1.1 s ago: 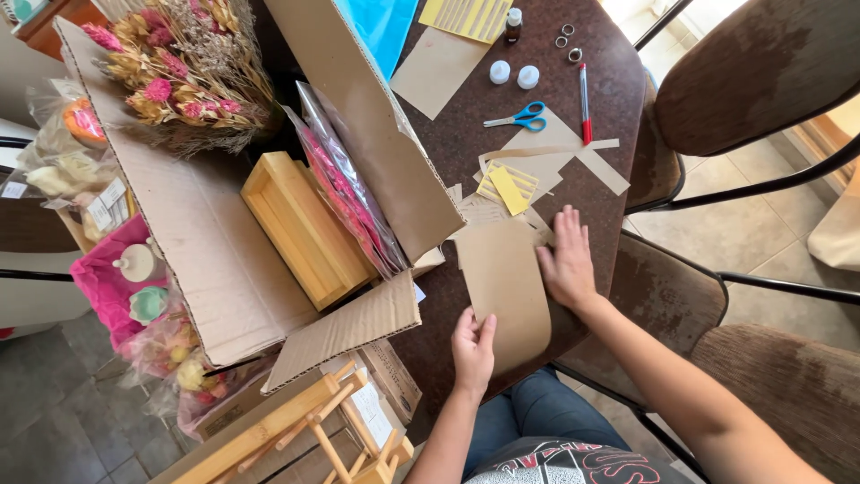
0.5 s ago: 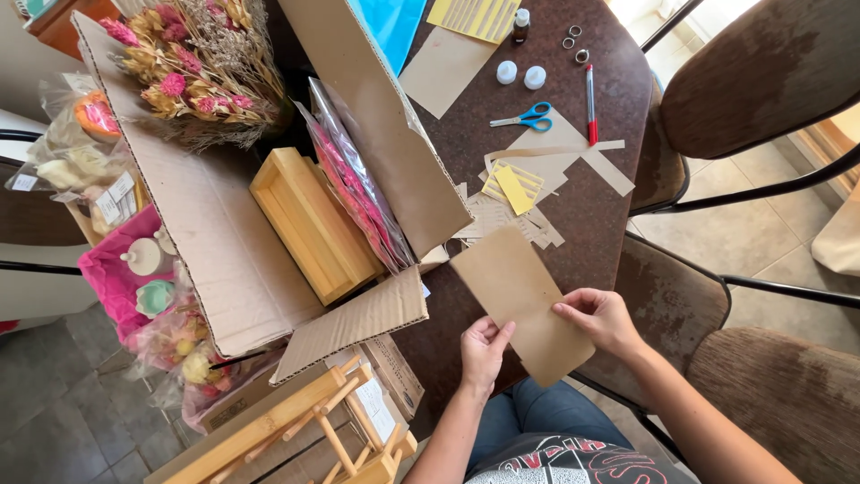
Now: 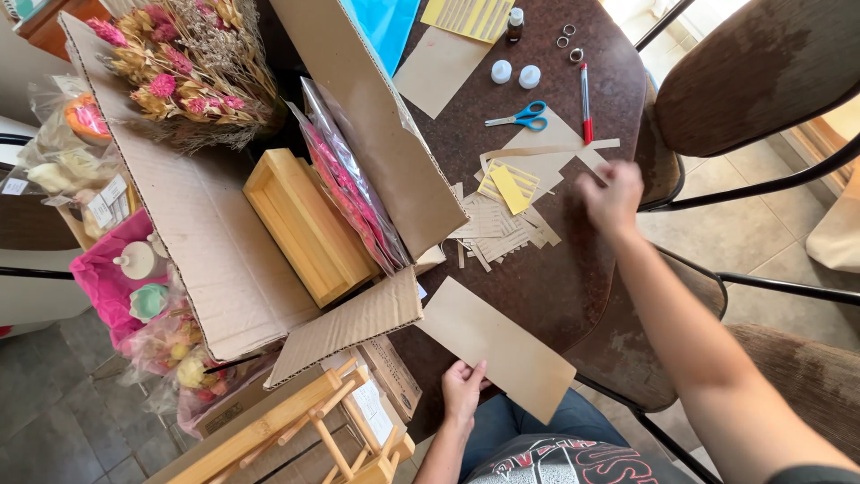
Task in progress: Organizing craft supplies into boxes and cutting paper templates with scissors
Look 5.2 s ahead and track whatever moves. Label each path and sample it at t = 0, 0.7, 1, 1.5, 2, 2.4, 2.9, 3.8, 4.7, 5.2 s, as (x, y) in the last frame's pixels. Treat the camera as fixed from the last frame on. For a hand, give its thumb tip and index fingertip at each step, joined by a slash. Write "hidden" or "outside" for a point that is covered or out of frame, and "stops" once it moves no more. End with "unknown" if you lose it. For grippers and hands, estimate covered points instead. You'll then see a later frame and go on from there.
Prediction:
large rectangular kraft paper sheet: (496, 348) (496, 339) (484, 351) (484, 351) (484, 351) (484, 351) (484, 351) (480, 364) hidden hidden
trimmed kraft paper piece: (539, 155) (547, 115) (575, 178) (595, 340) (576, 374) (580, 350) (522, 355) (487, 339) (477, 337) (477, 337)
short wide kraft paper strip: (594, 163) (593, 210) (593, 237) (592, 299) (578, 311) (605, 193) (585, 175) stops
long thin kraft paper strip: (550, 149) (550, 149) (550, 149) (550, 149) (550, 149) (550, 149) (550, 149) (550, 149) (516, 110) (533, 119)
blue-handled scissors: (521, 118) (521, 118) (521, 118) (521, 118) (521, 118) (521, 118) (521, 118) (521, 118) (533, 115) (639, 193)
left hand: (485, 361)/(481, 370) (487, 348)/(476, 364) (552, 340)/(548, 313) (589, 298)/(581, 307) (579, 335)/(573, 325) (570, 333)/(568, 327) (502, 310)/(501, 307) (502, 383)/(482, 356) (497, 373)/(493, 343) (498, 374)/(489, 342)
right hand: (582, 175)/(599, 171) (577, 94)/(589, 102) (612, 199)/(611, 199) (592, 318)/(615, 323) (585, 329)/(603, 329) (590, 191)/(583, 209) (531, 349)/(529, 329) (484, 316)/(494, 318) (556, 101)/(562, 116) (671, 185)/(677, 206)

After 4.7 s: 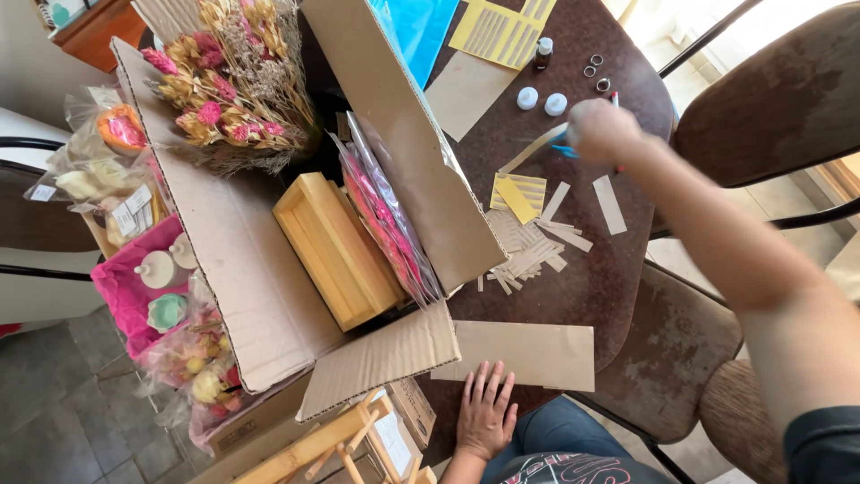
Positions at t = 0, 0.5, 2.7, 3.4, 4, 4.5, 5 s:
long thin kraft paper strip: (544, 140) (562, 149) stops
blue-handled scissors: (562, 145) (670, 230) (505, 379) stops
large yellow striped template sheet: (501, 30) (501, 30) outside (737, 414) (646, 406) (545, 483) (533, 468)
left hand: (516, 404)/(514, 373) (518, 406)/(510, 372) (518, 381)/(508, 347) (586, 344)/(589, 332) (564, 336)/(573, 321) (517, 481)/(534, 478) (511, 477)/(507, 475)
right hand: (586, 133)/(591, 147) (703, 223)/(708, 244) outside outside outside (597, 396)/(592, 383) (512, 378)/(523, 359)

